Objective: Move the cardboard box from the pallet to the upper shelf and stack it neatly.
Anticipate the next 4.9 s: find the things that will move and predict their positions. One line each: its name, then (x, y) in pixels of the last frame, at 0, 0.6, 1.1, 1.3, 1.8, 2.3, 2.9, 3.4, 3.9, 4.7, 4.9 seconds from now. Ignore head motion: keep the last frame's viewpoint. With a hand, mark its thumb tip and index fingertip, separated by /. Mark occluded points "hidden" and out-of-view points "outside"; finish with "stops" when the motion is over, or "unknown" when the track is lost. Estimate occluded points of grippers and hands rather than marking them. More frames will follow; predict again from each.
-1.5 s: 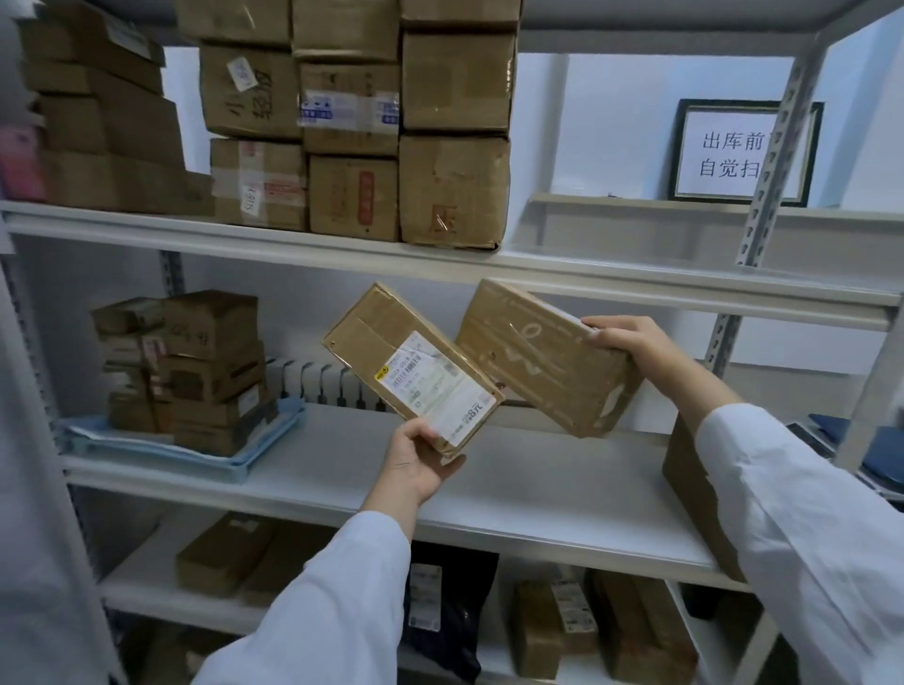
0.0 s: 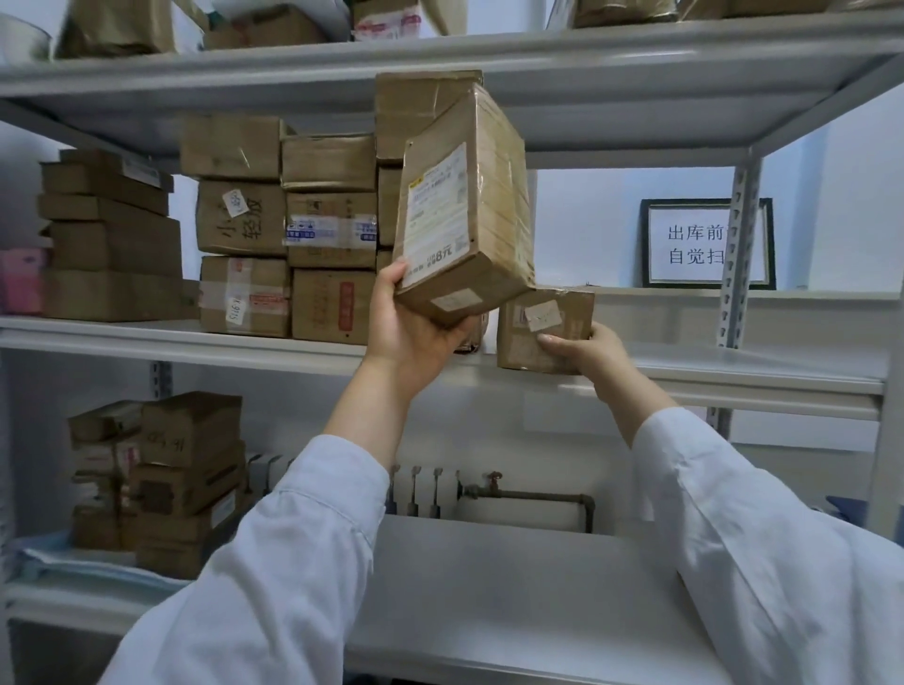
cardboard box with white and yellow shipping label: (466, 209) (521, 215) (533, 228) (515, 240) (513, 248) (507, 251) stops
small taped cardboard box with white print: (544, 329) (518, 318) stops
flat wide cardboard box with white and blue label: (727, 599) (727, 599) (727, 599) (727, 599) (727, 599) (727, 599) (727, 599) (739, 589) (677, 539) (584, 441) (588, 398)
left hand: (415, 261)/(451, 254) (498, 215)/(520, 235) (509, 189)/(544, 226) (500, 188)/(483, 237) (494, 281)/(489, 284) (513, 295)/(508, 278) (600, 422)/(609, 418) (650, 512)/(663, 512) (740, 587)/(700, 514) (508, 417)/(512, 397) (497, 387)/(502, 363)
right hand: (535, 345)/(547, 331) (546, 293)/(568, 292) (585, 238)/(595, 224) (552, 250)/(556, 235) (541, 271)/(533, 274) (563, 289)/(565, 284) (685, 433)/(678, 434) (760, 566)/(796, 539) (728, 486)/(720, 485) (652, 397)/(714, 386) (650, 356)/(708, 330)

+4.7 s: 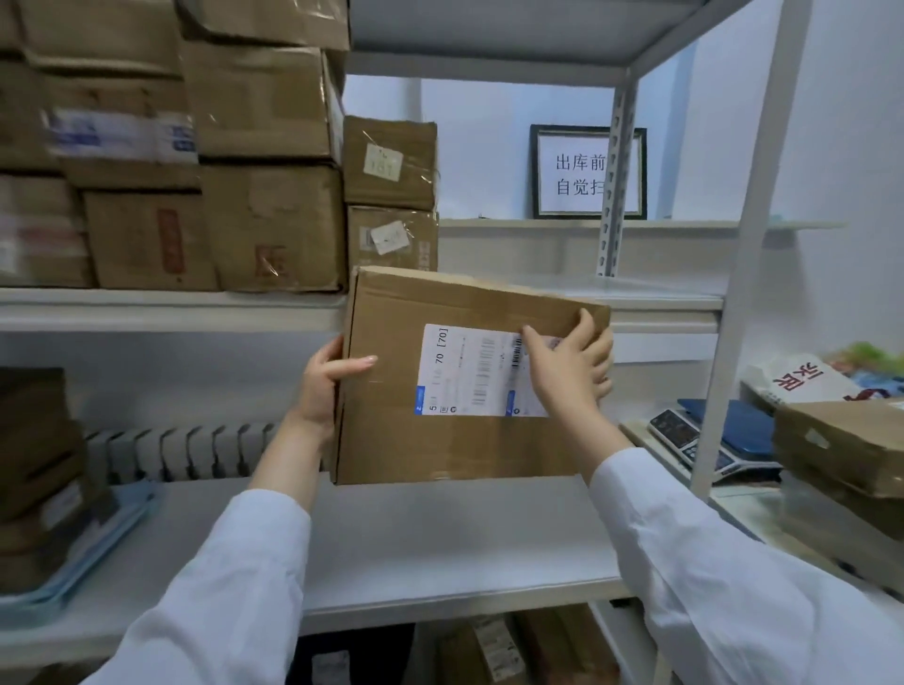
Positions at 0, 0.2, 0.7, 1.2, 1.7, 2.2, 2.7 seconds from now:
flat wide cardboard box with white and blue label: (469, 379) (463, 332) (454, 158) (480, 183) (455, 194) (456, 196) (453, 187)
left hand: (379, 362)/(383, 340) (357, 330)/(365, 301) (490, 148)/(439, 135) (488, 226)/(464, 189) (444, 261)/(429, 237) (406, 259)/(415, 246) (275, 274)/(290, 255)
right hand: (530, 327)/(587, 311) (525, 284)/(580, 253) (451, 242)/(477, 205) (472, 240)/(461, 220) (444, 241)/(438, 231) (449, 239)/(474, 229) (405, 249)/(454, 212)

